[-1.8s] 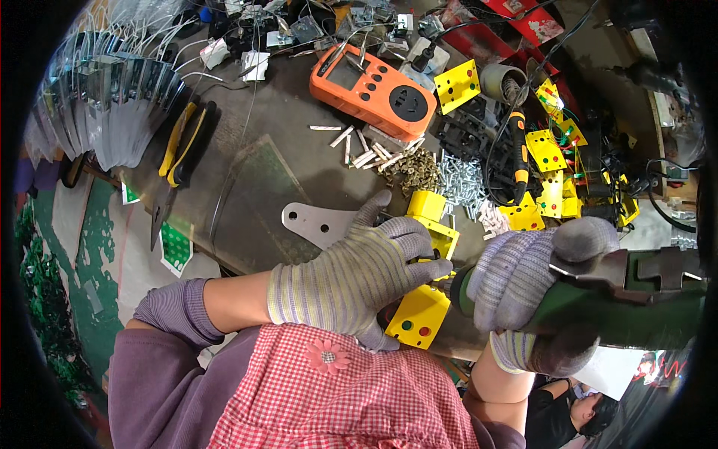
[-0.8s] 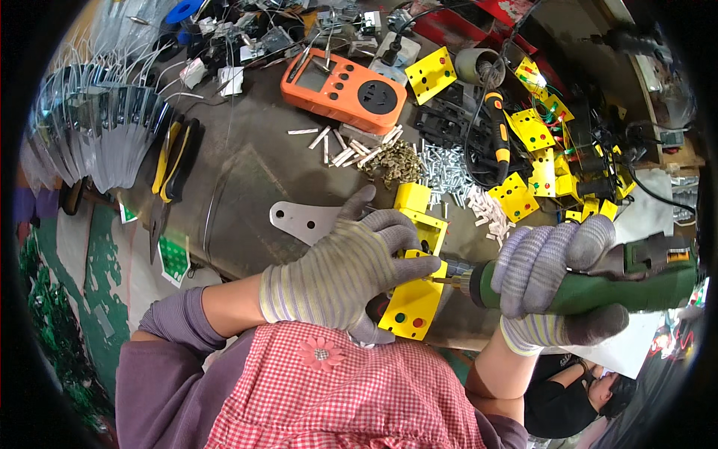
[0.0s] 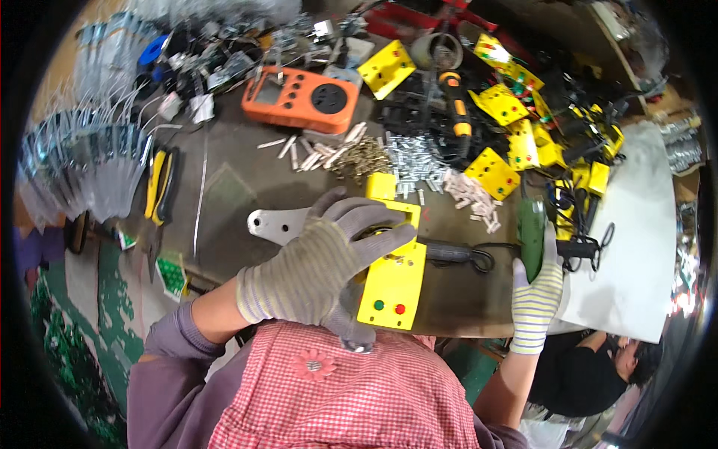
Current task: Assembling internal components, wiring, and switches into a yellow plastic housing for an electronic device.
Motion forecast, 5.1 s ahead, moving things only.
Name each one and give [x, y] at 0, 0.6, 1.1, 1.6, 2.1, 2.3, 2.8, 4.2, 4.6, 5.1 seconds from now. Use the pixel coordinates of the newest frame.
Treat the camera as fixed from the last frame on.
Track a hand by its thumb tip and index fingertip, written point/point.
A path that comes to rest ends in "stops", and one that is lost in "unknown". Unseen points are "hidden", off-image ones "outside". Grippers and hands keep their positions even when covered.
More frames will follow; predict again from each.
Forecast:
green electric screwdriver: [532, 238] [513, 248] stops
yellow housing with black handle and metal plate: [390, 241] [378, 245] [383, 235] [383, 227] [385, 224] [384, 224] [387, 222] [383, 236] [391, 244] [394, 243]
yellow cover plate with red and green lights: [393, 283] [394, 278] [400, 269] [409, 249] [411, 246] [409, 247] [412, 247] [404, 262] [407, 269] [409, 270]
left hand: [370, 337]/[407, 233] [327, 221]/[329, 208] [363, 259]/[373, 237] [371, 271]/[378, 246] [381, 260]/[379, 245] [382, 268]/[376, 250] [379, 277]/[381, 258] [338, 292]/[334, 212] [382, 301]/[377, 220] [386, 301]/[394, 247]
right hand: [521, 265]/[550, 225] [396, 328]/[416, 267] [401, 324]/[419, 254] [400, 308]/[430, 235] [403, 304]/[410, 221] [403, 303]/[406, 226] [405, 304]/[408, 222] [400, 300]/[397, 243] [398, 306]/[404, 273] [407, 308]/[420, 255]

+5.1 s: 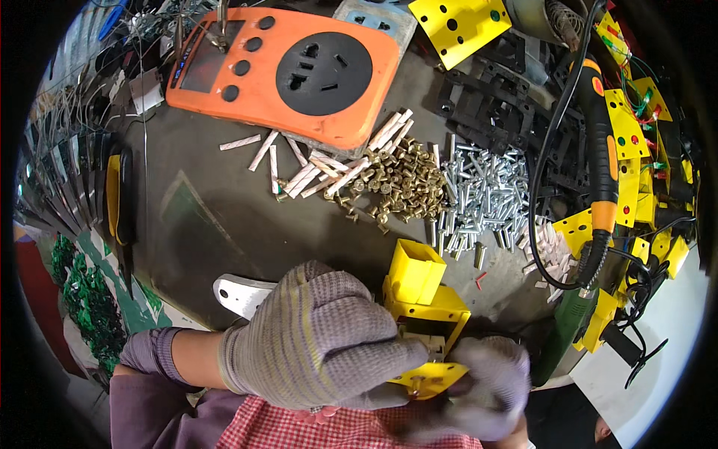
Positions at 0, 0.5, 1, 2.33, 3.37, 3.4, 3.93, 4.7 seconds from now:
yellow housing with black handle and metal plate: [424, 326] [427, 335] [408, 327] [418, 337] [409, 338] [410, 338] [411, 343] [423, 343]
yellow cover plate with red and green lights: [429, 377] [419, 383] [408, 365] [380, 348] [360, 348] [358, 349] [356, 364] [399, 351]
left hand: [388, 395]/[418, 352] [374, 397]/[416, 353] [384, 364]/[474, 318] [357, 386]/[475, 296] [338, 390]/[453, 298] [338, 390]/[452, 298] [326, 398]/[446, 323] [380, 387]/[469, 319]
right hand: [416, 388]/[449, 378] [433, 413]/[451, 362] [439, 366]/[455, 324] [351, 358]/[411, 307] [348, 389]/[409, 331] [350, 393]/[404, 332] [364, 417]/[353, 347] [399, 405]/[455, 380]

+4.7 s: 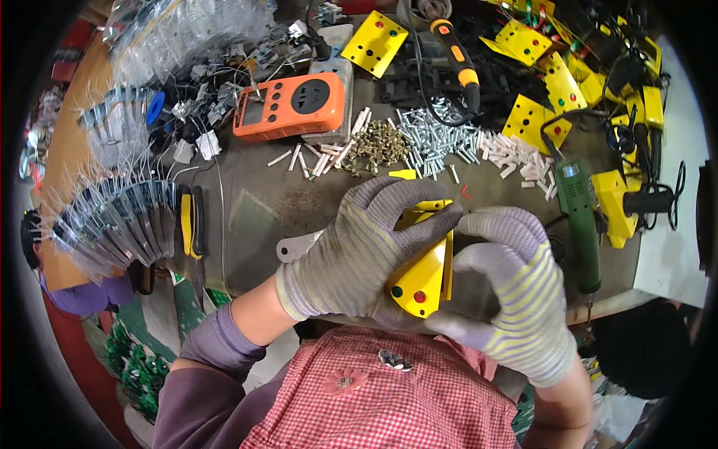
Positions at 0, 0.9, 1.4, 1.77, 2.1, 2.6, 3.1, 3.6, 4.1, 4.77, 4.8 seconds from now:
yellow cover plate with red and green lights: [422, 264] [428, 261] [425, 256] [427, 254] [425, 255] [429, 251] stops
left hand: [427, 320]/[456, 208] [425, 319]/[431, 251] [433, 313]/[424, 222] [430, 311]/[399, 228] [425, 321]/[400, 230] [427, 314]/[405, 227] [375, 305]/[328, 203] [347, 287]/[350, 264] [343, 293]/[341, 261] [407, 277]/[446, 211] [403, 276]/[449, 211]
right hand: [437, 309]/[468, 258] [506, 277]/[506, 207] [454, 319]/[450, 241] [450, 301]/[440, 242] [445, 306]/[443, 253] [448, 304]/[436, 251] [453, 301]/[442, 245] [448, 302]/[439, 242] [446, 303]/[438, 242] [489, 281]/[497, 251] [496, 280]/[504, 257]

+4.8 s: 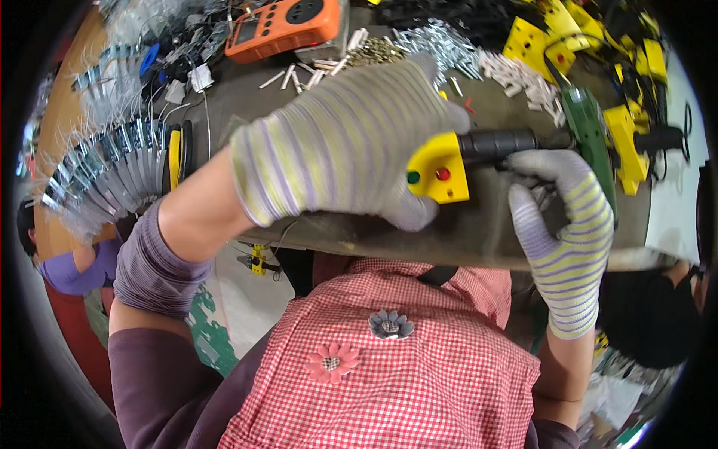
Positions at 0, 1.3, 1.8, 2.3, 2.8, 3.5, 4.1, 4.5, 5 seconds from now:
yellow housing with black handle and metal plate: [435, 155] [417, 153] [413, 145] [429, 163] [426, 150] [426, 155] [429, 148] [437, 157] [437, 167]
yellow cover plate with red and green lights: [438, 165] [429, 135] [424, 132] [432, 169] [433, 166] [434, 167] [443, 166] [448, 178] [403, 141]
left hand: [406, 194]/[454, 122] [409, 172]/[451, 108] [404, 167]/[445, 104] [404, 201]/[453, 131] [428, 221]/[453, 114] [372, 222]/[361, 192] [446, 231]/[428, 90] [424, 200]/[449, 124] [369, 189]/[445, 117]
right hand: [512, 196]/[520, 165] [394, 195]/[386, 210] [389, 191]/[380, 211] [492, 226]/[498, 190] [458, 215]/[459, 176] [466, 225]/[460, 180] [468, 227]/[481, 166] [494, 185]/[490, 138] [478, 205]/[478, 179]

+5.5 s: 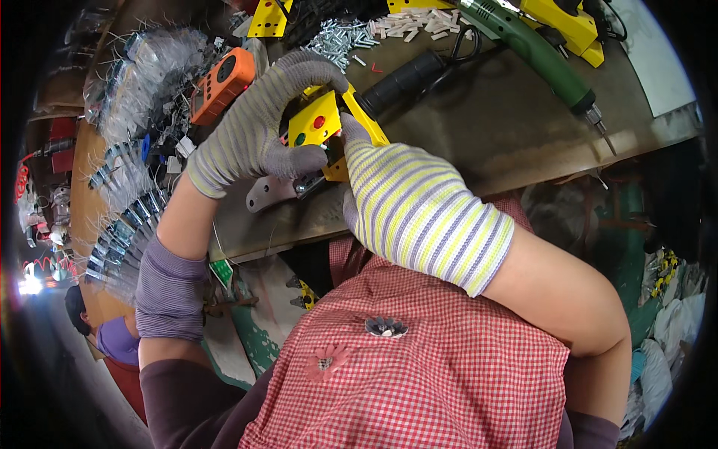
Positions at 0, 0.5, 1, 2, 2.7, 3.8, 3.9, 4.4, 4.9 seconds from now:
yellow housing with black handle and metal plate: [348, 129] [349, 133] [348, 136] [335, 121] [341, 127] [354, 124] [352, 123] [353, 132] [344, 123]
yellow cover plate with red and green lights: [314, 121] [321, 125] [335, 131] [345, 128] [355, 131] [368, 130] [364, 131] [364, 143] [356, 152]
left hand: [325, 168]/[340, 83] [338, 166]/[340, 86] [340, 174]/[349, 87] [287, 140]/[279, 98] [310, 198]/[307, 179] [394, 179]/[329, 84] [392, 178]/[326, 80] [394, 207]/[332, 97] [390, 215]/[331, 106]
right hand: [360, 181]/[363, 148] [388, 183]/[382, 127] [372, 189]/[386, 160] [382, 162]/[356, 106] [408, 162]/[335, 117] [393, 161]/[386, 77] [391, 157]/[378, 83] [390, 132]/[384, 101] [385, 151]/[384, 116]

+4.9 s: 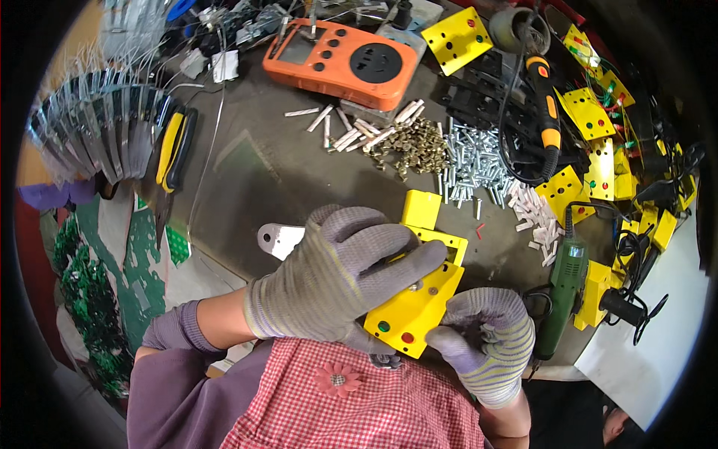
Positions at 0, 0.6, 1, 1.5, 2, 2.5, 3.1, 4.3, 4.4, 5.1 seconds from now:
yellow housing with black handle and metal plate: [424, 260] [424, 268] [428, 266] [407, 297] [406, 299] [411, 300] [409, 290] [417, 284] [415, 276] [421, 268]
yellow cover plate with red and green lights: [414, 302] [377, 311] [369, 316] [356, 304] [347, 296] [365, 296] [362, 295] [408, 297] [415, 296] [429, 284]
left hand: [394, 353]/[435, 252] [362, 341]/[410, 267] [356, 344]/[401, 256] [355, 326]/[391, 234] [349, 321]/[385, 214] [360, 322]/[416, 248] [351, 331]/[407, 250] [380, 330]/[441, 252] [380, 325]/[442, 243] [341, 289]/[367, 224]
right hand: [435, 326]/[459, 303] [439, 310]/[431, 250] [438, 296]/[419, 245] [407, 242]/[407, 214] [397, 245]/[391, 210] [401, 236]/[404, 210] [404, 245]/[401, 209] [409, 340]/[457, 246] [405, 339]/[448, 243] [430, 336]/[422, 272]

